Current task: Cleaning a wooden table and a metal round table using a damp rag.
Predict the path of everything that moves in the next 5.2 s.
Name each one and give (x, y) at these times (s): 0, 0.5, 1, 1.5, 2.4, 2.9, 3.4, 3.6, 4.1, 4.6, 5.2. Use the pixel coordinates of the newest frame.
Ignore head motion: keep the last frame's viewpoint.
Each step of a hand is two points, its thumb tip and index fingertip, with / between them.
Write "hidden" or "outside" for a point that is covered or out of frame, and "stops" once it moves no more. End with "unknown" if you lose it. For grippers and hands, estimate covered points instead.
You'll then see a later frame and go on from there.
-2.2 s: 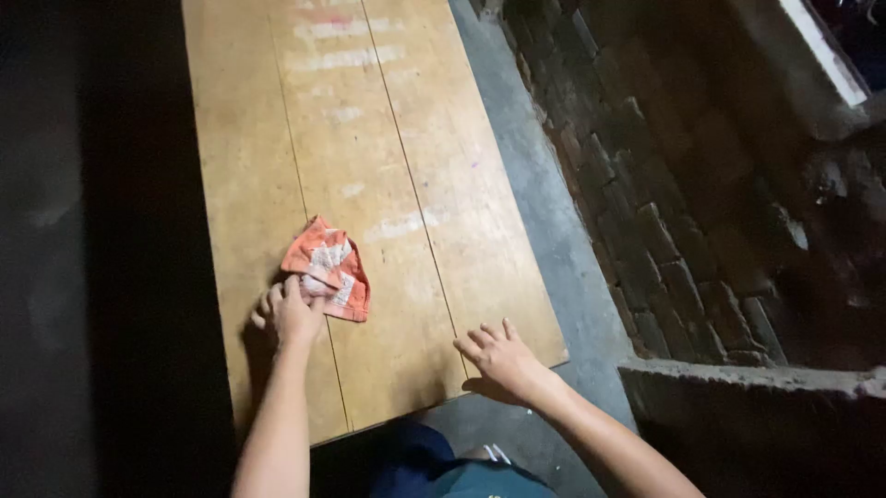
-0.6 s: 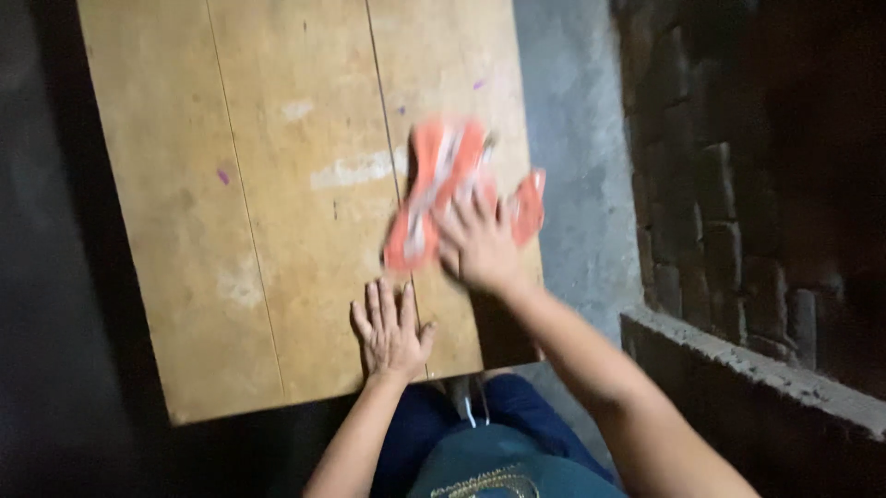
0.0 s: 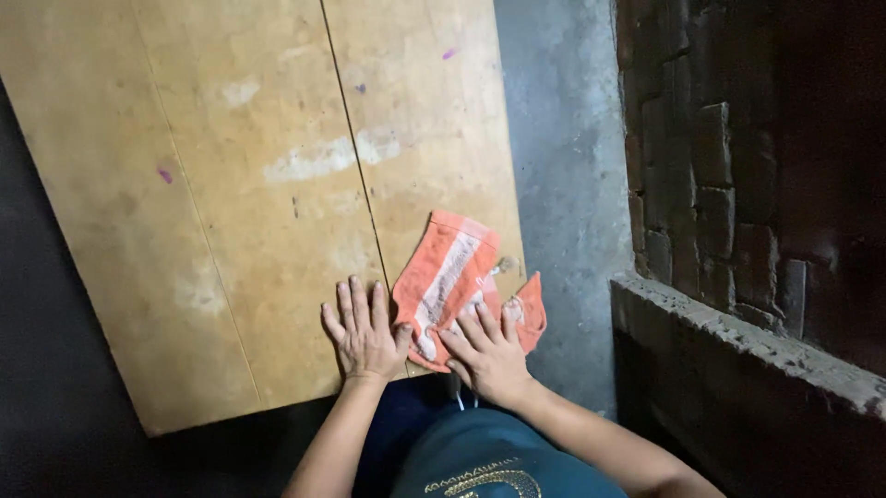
orange and white striped rag: (461, 293) (455, 69) (433, 297) (515, 69) (519, 249) (335, 247) (452, 369) (461, 430) (361, 314) (194, 248) (465, 164)
left hand: (410, 320)/(375, 284) (407, 312)/(375, 279) (405, 316)/(368, 282) (423, 324)/(388, 281) (268, 322)/(200, 315) (264, 322)/(205, 314) (413, 385)/(388, 328) (382, 394)/(394, 380) (428, 323)/(378, 269) (229, 204)/(198, 180) (500, 191)/(505, 144)
right hand: (451, 364)/(443, 331) (440, 113)/(447, 66) (441, 371)/(427, 337) (478, 135)/(497, 94) (467, 283)/(486, 251) (372, 295)/(360, 261) (499, 342)/(475, 338) (526, 359)/(504, 361) (483, 267)/(488, 246) (487, 258)/(506, 226) (479, 264)/(495, 228)

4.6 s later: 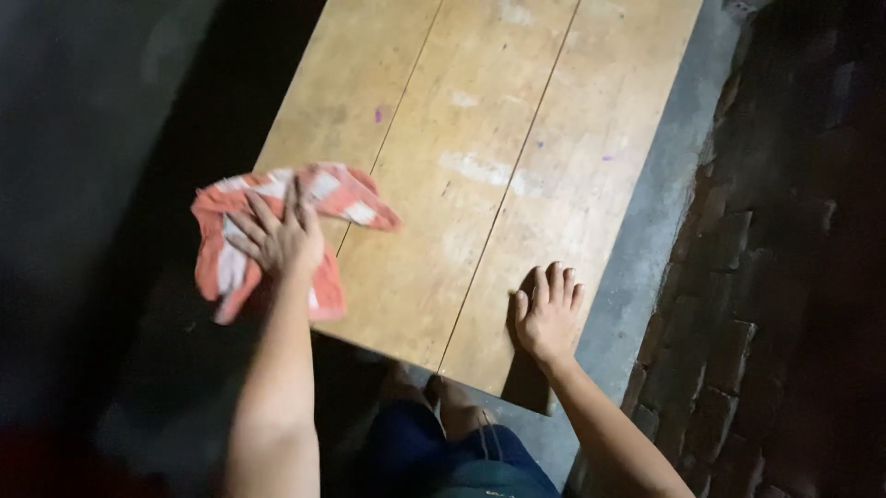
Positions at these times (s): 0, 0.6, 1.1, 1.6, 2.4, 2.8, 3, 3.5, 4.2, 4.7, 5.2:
orange and white striped rag: (277, 232) (513, 209) (275, 137) (537, 186) (481, 363) (521, 286) (486, 376) (507, 282) (517, 291) (499, 350) (516, 293)
left hand: (315, 202)/(295, 181) (540, 237)/(551, 198) (325, 100)/(286, 84) (574, 226)/(599, 201) (416, 350)/(401, 324) (442, 332)/(414, 305) (435, 330)/(410, 305) (429, 330)/(406, 307) (439, 331)/(414, 310) (432, 322)/(404, 302) (450, 332)/(422, 310)
right hand: (520, 293)/(542, 267) (511, 297)/(532, 267) (511, 303)/(531, 269) (522, 306)/(527, 282) (496, 374)/(479, 348) (532, 317)/(529, 293) (509, 410)/(489, 386) (523, 304)/(527, 270) (529, 293)/(533, 268) (498, 376)/(494, 345) (514, 321)/(518, 281)

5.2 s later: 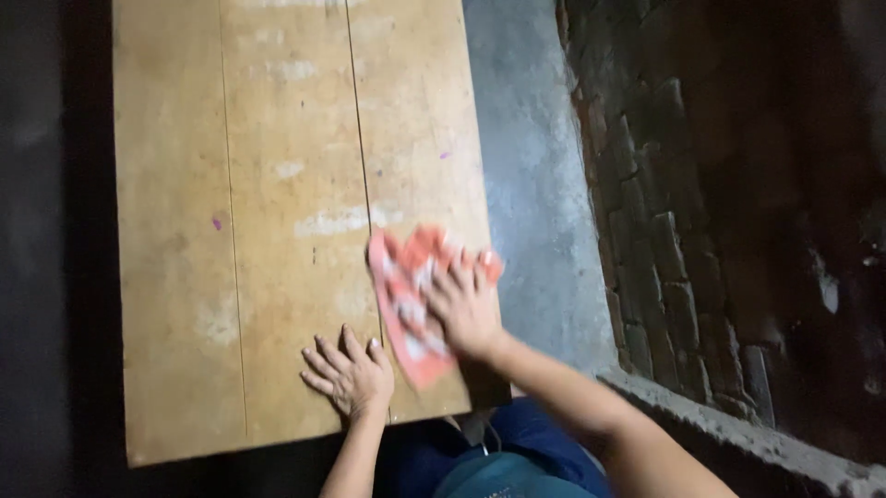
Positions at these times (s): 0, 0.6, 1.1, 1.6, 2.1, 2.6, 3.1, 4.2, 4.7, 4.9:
orange and white striped rag: (424, 295) (517, 271) (493, 242) (421, 156) (397, 267) (442, 93) (437, 75) outside (439, 185) (434, 188)
left hand: (375, 345)/(344, 328) (438, 335)/(404, 320) (433, 341)/(398, 324) (429, 321)/(391, 303) (431, 321)/(395, 310) (410, 216)/(378, 198) (425, 191)/(383, 169) (406, 193)/(379, 188) (402, 210)/(373, 203) (405, 224)/(383, 222)
right hand: (426, 321)/(423, 283) (548, 257)/(544, 242) (495, 294)/(481, 258) (436, 221)/(417, 198) (446, 293)/(419, 282) (453, 162)/(451, 121) (453, 119)/(448, 90) (461, 51)/(465, 21) (485, 205)/(473, 183) (483, 188)/(483, 197)

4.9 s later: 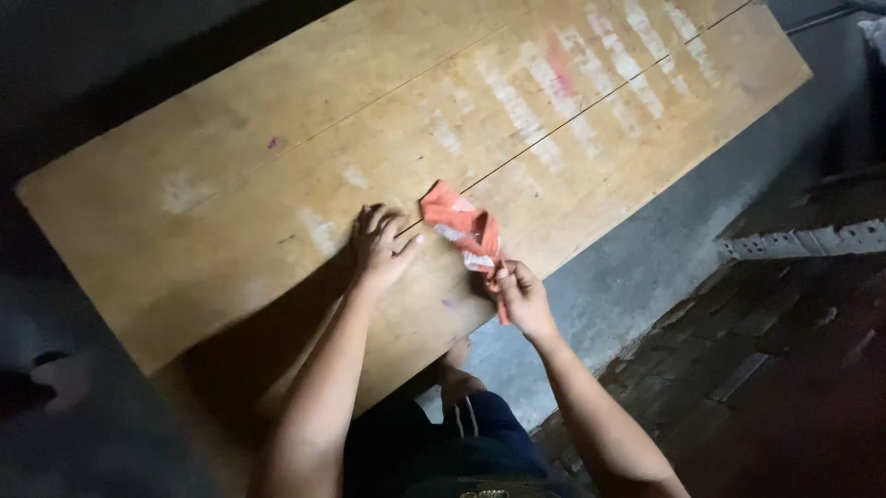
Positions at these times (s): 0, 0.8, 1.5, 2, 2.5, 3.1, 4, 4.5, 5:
orange and white striped rag: (468, 235) (242, 252) (286, 240) (272, 258) (225, 239) (279, 208) (319, 190) (228, 242) (265, 338)
left hand: (421, 240)/(406, 220) (163, 192)/(172, 203) (272, 290)/(271, 261) (232, 227)/(249, 223) (96, 239)/(100, 209) (268, 210)/(237, 174) (327, 174)/(320, 135) (237, 259)/(197, 227) (299, 377)/(267, 340)
right hand: (503, 274)/(494, 278) (343, 277)/(351, 227) (346, 293)/(345, 279) (380, 242)/(383, 229) (256, 343)/(255, 312) (342, 280)/(358, 229) (370, 247)/(391, 199) (345, 247)/(362, 204) (298, 371)/(289, 333)

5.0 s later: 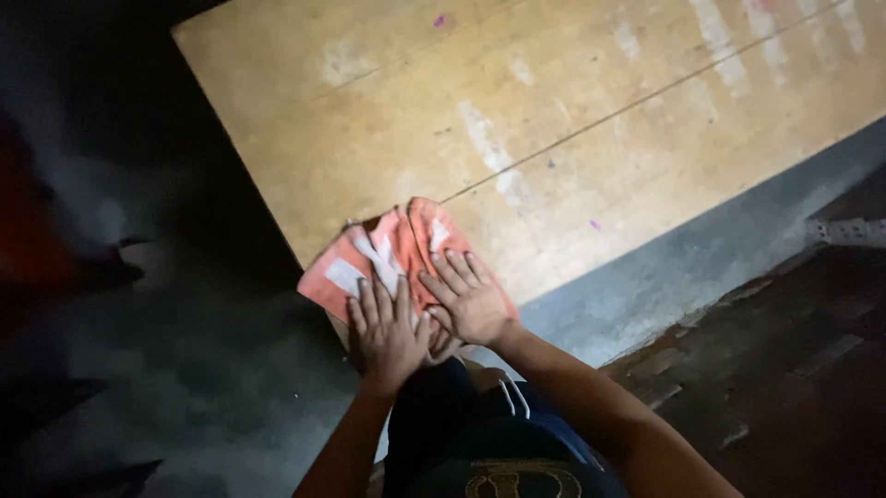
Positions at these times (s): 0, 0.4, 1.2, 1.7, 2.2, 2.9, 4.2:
orange and white striped rag: (399, 274) (490, 194) (500, 184) (470, 191) (598, 154) (744, 132) (299, 30)
left hand: (429, 316)/(400, 277) (493, 243)/(479, 195) (472, 259)/(459, 218) (430, 240)/(393, 194) (433, 240)/(399, 198) (414, 243)/(387, 203) (349, 170)/(300, 134)
right hand: (430, 310)/(424, 271) (532, 208)/(546, 174) (534, 197)/(546, 160) (455, 241)/(455, 201) (552, 183)/(559, 156) (687, 140)/(720, 107) (393, 96)/(362, 34)

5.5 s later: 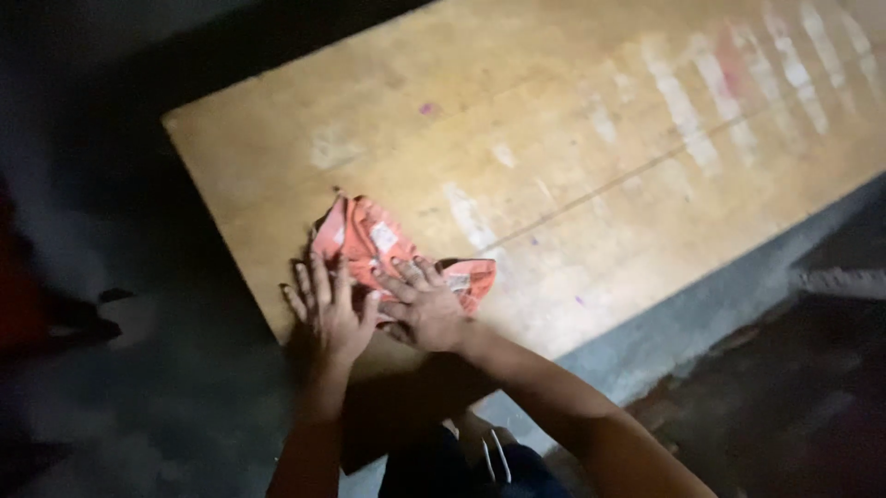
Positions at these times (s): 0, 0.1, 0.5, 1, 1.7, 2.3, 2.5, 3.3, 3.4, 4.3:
orange and white striped rag: (381, 256) (415, 259) (494, 271) (321, 277) (281, 354) (453, 329) (525, 276) (452, 273) (445, 285) (386, 333)
left hand: (376, 291)/(342, 257) (412, 293)/(381, 260) (533, 305)/(523, 260) (319, 303)/(306, 286) (275, 335)/(273, 331) (453, 321)/(445, 287) (422, 268)/(409, 225) (441, 239)/(427, 204) (432, 234)/(422, 201) (406, 227)/(408, 205)
right hand: (394, 332)/(375, 302) (418, 331)/(406, 300) (578, 285)/(571, 279) (515, 276)/(517, 258) (519, 271)/(519, 259) (462, 311)/(457, 286) (556, 266)/(554, 254) (448, 280)/(462, 262) (459, 280)/(463, 264) (406, 312)/(402, 302)

